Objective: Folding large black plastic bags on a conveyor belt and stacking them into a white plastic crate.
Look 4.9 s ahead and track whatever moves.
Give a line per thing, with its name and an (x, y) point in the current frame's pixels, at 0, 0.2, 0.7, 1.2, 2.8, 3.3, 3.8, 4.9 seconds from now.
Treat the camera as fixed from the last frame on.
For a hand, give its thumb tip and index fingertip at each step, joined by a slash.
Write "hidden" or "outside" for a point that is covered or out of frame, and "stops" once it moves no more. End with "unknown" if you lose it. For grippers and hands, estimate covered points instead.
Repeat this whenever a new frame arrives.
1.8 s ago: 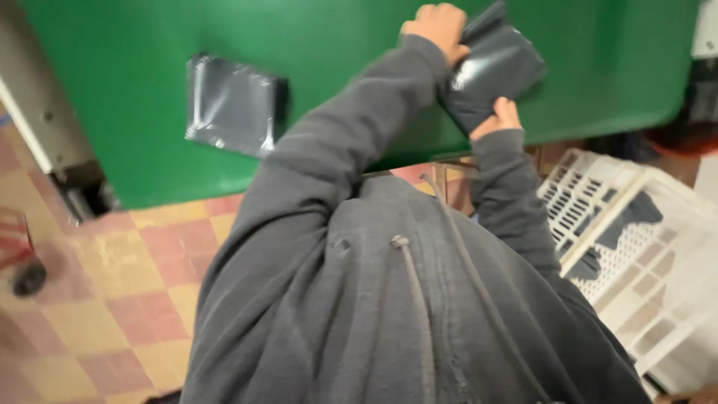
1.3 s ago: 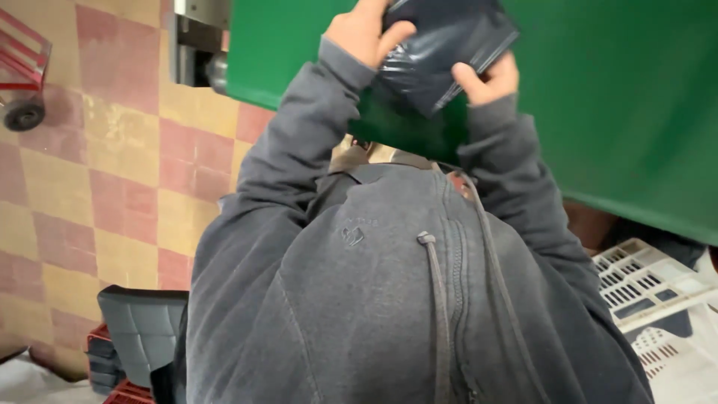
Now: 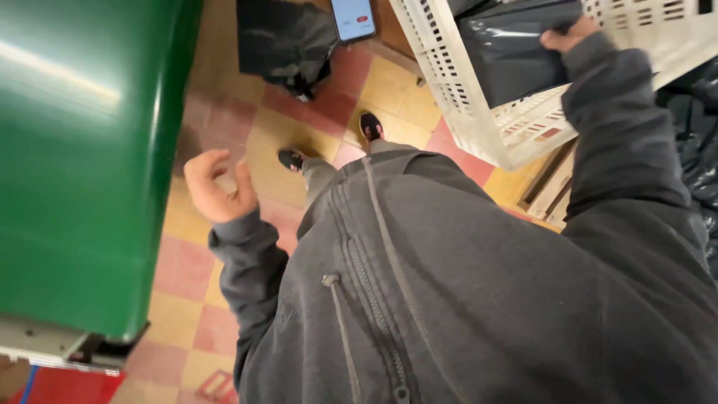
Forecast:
wide black plastic bag: (516, 50) (481, 54) hidden hidden hidden hidden hidden hidden
black plastic bag: hidden hidden (73, 276) outside (2, 182) outside (55, 165) (27, 220)
left hand: (237, 160)/(220, 153) (269, 161)/(253, 152) (250, 191)/(222, 190) (133, 250)/(118, 250) outside (56, 262)/(7, 268) (45, 180)/(75, 176) (103, 37)/(83, 5)
right hand: (539, 36)/(543, 26) (491, 57)/(504, 34) (545, 14)/outside (185, 202)/(121, 211) unknown

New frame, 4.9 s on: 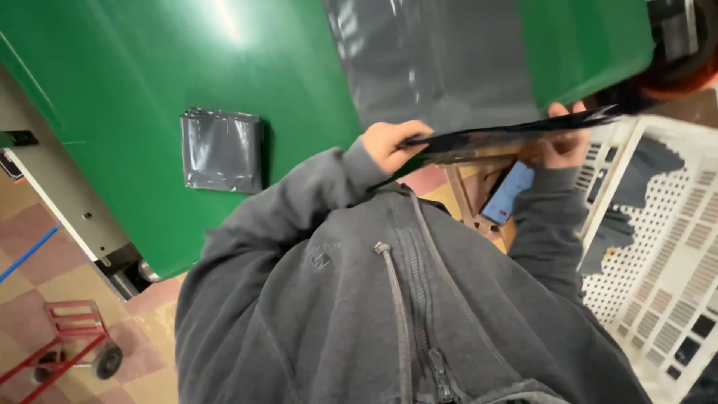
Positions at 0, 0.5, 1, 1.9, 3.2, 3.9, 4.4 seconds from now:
black plastic bag: (222, 150) (222, 150) (222, 150) (222, 150) (252, 193) hidden hidden
wide black plastic bag: (443, 73) (416, 39) (407, 29) (440, 71) (251, 148) hidden hidden
left hand: (420, 145)/(428, 127) outside (337, 16)/(362, 14) (405, 131)/(396, 124) (226, 174)/(204, 174) (378, 237)/(367, 215) (373, 278)/(360, 261)

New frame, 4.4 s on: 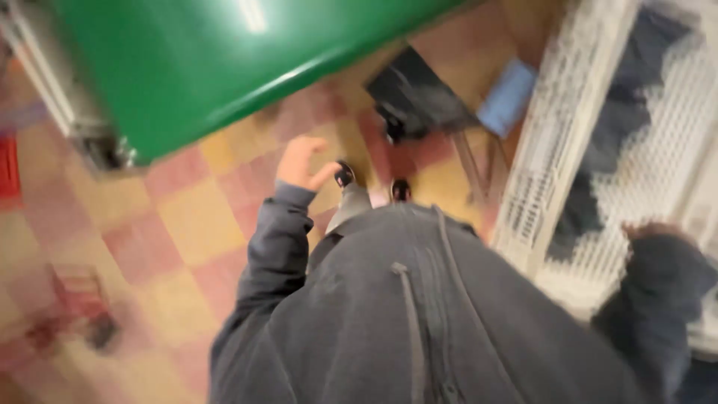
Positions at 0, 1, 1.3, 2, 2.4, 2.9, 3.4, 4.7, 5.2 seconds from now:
black plastic bag: hidden hidden hidden hidden (182, 30) (152, 14) (117, 10) outside outside
left hand: (336, 166)/(321, 144) (143, 353)/(44, 374) (147, 282)/(74, 264) (230, 145)/(196, 110) (210, 97)/(189, 66) (199, 117)/(156, 67) (70, 270)/(6, 261) outside outside
right hand: (653, 300)/(690, 260) (396, 82)/(350, 21) (287, 145)/(238, 80) (377, 36)/(391, 15) outside (269, 59)/(246, 27) (164, 28)/outside outside unknown

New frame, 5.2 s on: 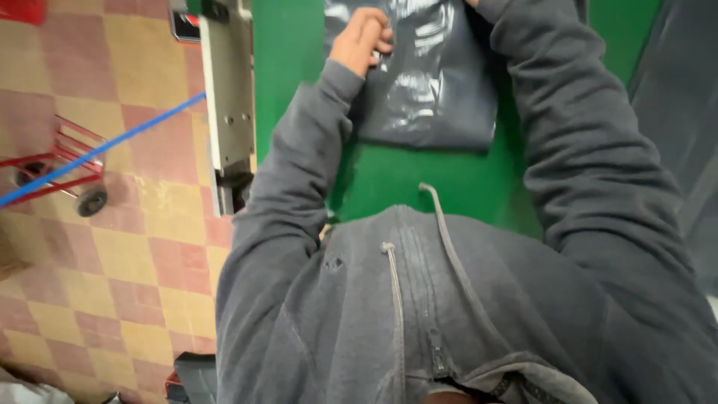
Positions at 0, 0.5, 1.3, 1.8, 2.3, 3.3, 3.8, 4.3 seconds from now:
black plastic bag: (417, 73) (417, 101) (396, 157) (412, 185) (423, 181) (417, 179) stops
wide black plastic bag: (679, 123) (679, 123) (679, 123) (679, 123) (679, 123) (630, 187) (605, 176) (583, 167)
left hand: (383, 21)/(373, 16) (327, 36)/(363, 37) (350, 167)/(340, 117) (390, 186)/(388, 174) (397, 131)/(388, 130) (639, 185)/(637, 177) unknown

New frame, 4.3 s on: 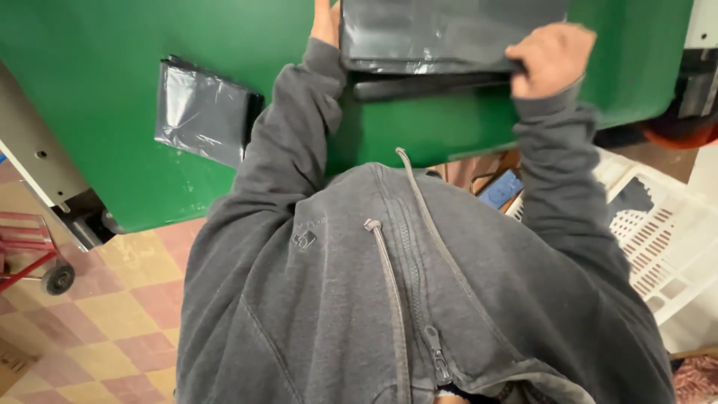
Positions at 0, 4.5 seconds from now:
wide black plastic bag: (443, 43) (458, 229)
left hand: outside (414, 214)/(416, 211)
right hand: (523, 53)/(514, 46) (495, 249)/(504, 248)

